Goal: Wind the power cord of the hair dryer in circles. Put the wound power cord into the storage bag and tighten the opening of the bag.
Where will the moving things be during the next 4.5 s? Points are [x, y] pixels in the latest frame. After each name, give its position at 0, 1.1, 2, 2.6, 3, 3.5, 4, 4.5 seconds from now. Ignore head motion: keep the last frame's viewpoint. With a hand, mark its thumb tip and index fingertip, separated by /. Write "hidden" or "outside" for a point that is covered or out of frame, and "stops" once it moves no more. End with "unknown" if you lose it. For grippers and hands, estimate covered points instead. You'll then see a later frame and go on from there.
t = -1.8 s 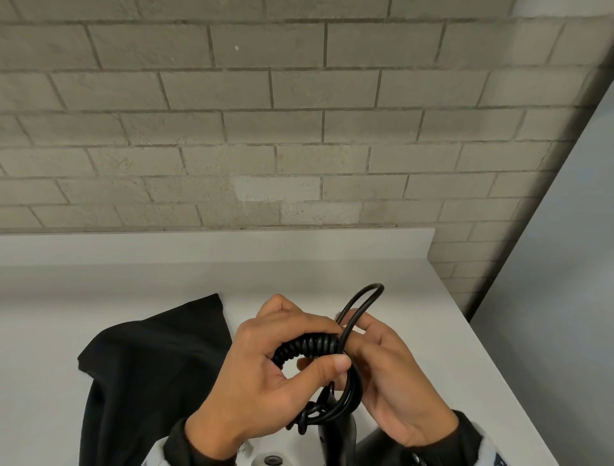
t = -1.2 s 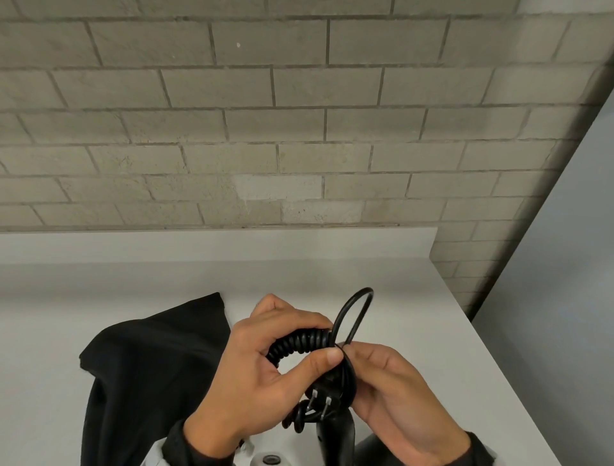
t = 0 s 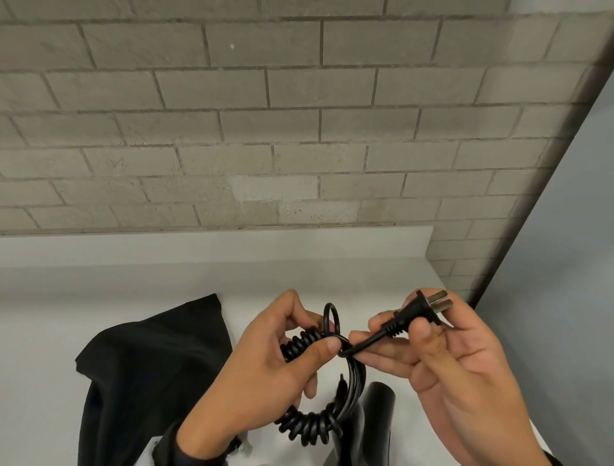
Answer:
black hair dryer: [363, 437] [365, 445] [362, 454] [357, 458] outside [335, 453] [338, 453] [332, 451]
black coiled power cord: [324, 380] [330, 380] [323, 387] [320, 380] [317, 374] [309, 356] [310, 363] [305, 359]
left hand: [335, 341]/[309, 337] [372, 385]/[351, 330] [354, 370]/[339, 352] [350, 354]/[337, 342] [346, 339]/[347, 287] [337, 323]/[327, 321] [328, 317]/[324, 333] [331, 330]/[333, 297]
right hand: [420, 333]/[401, 313] [479, 250]/[461, 248] [375, 332]/[363, 322] [342, 350]/[322, 359] [306, 445]/[347, 340] [344, 451]/[356, 409] [345, 449]/[357, 395] [332, 459]/[353, 455]

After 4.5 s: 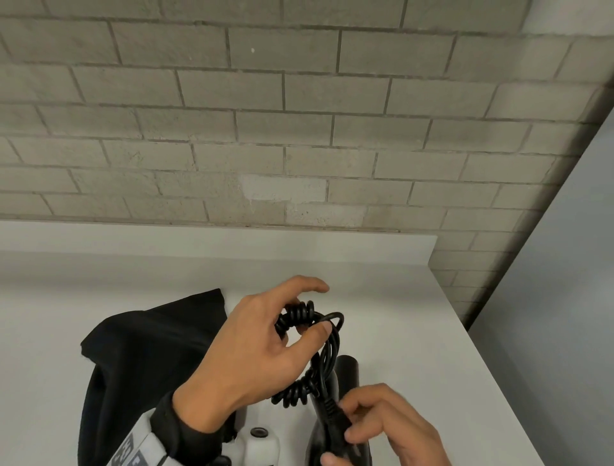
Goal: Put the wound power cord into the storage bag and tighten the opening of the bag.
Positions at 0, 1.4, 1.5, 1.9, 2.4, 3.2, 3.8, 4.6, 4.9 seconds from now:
black hair dryer: [331, 437] hidden hidden hidden hidden [340, 331] [340, 331] [346, 334] [337, 331]
black coiled power cord: [307, 354] [340, 463] hidden hidden hidden [263, 438] [263, 438] [263, 438] [280, 452]
black drawstring storage bag: [151, 373] [151, 373] [151, 373] [151, 373] [151, 373] [109, 378] [98, 347] [163, 348] [165, 349]
left hand: [336, 324]/[339, 293] [360, 465]/[386, 450] unknown

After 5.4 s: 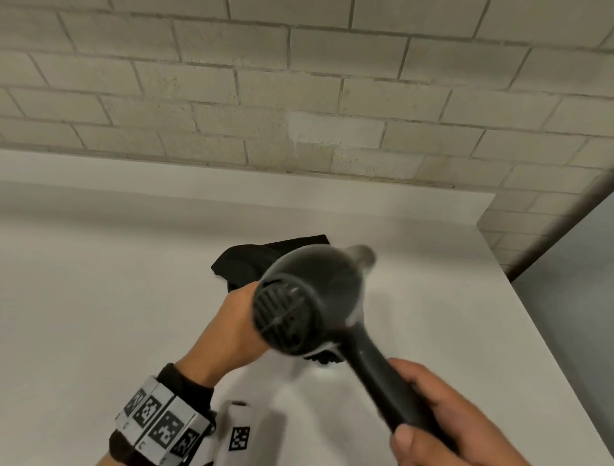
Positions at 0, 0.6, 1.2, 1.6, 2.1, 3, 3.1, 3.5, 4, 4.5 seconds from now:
black hair dryer: [369, 304] [316, 334] [341, 329] [354, 352] [333, 365] hidden hidden hidden hidden hidden
black coiled power cord: hidden hidden [401, 448] [355, 423] [341, 433] [355, 380] [352, 380] [337, 380] [320, 381] [305, 381]
black drawstring storage bag: [292, 290] [295, 272] [315, 285] [319, 295] [319, 302] [318, 297] [318, 298] [313, 300] [317, 312] [310, 320]

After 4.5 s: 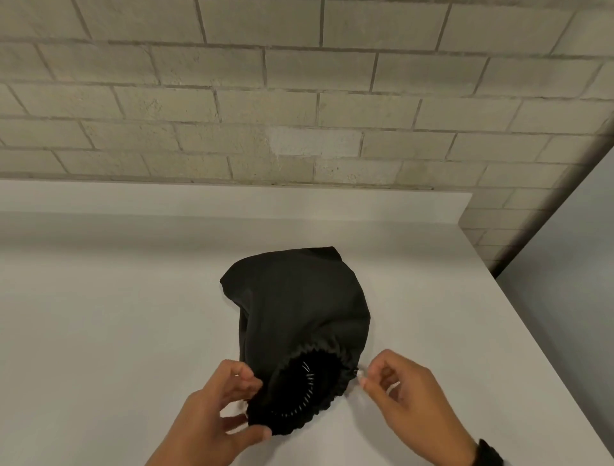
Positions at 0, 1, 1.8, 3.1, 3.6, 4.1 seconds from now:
black drawstring storage bag: [299, 329] [299, 336] [296, 333] [271, 277] [236, 240] [232, 241]
left hand: [266, 441]/[254, 388] [234, 431]/[224, 431] [194, 393]/[192, 399] [273, 319]/[274, 301] [234, 271]/[234, 261] [231, 269]/[222, 259]
right hand: [360, 382]/[368, 386] [379, 396]/[381, 399] [411, 392]/[414, 394] [263, 301]/[268, 282] [227, 253]/[237, 243] [223, 255]/[246, 251]

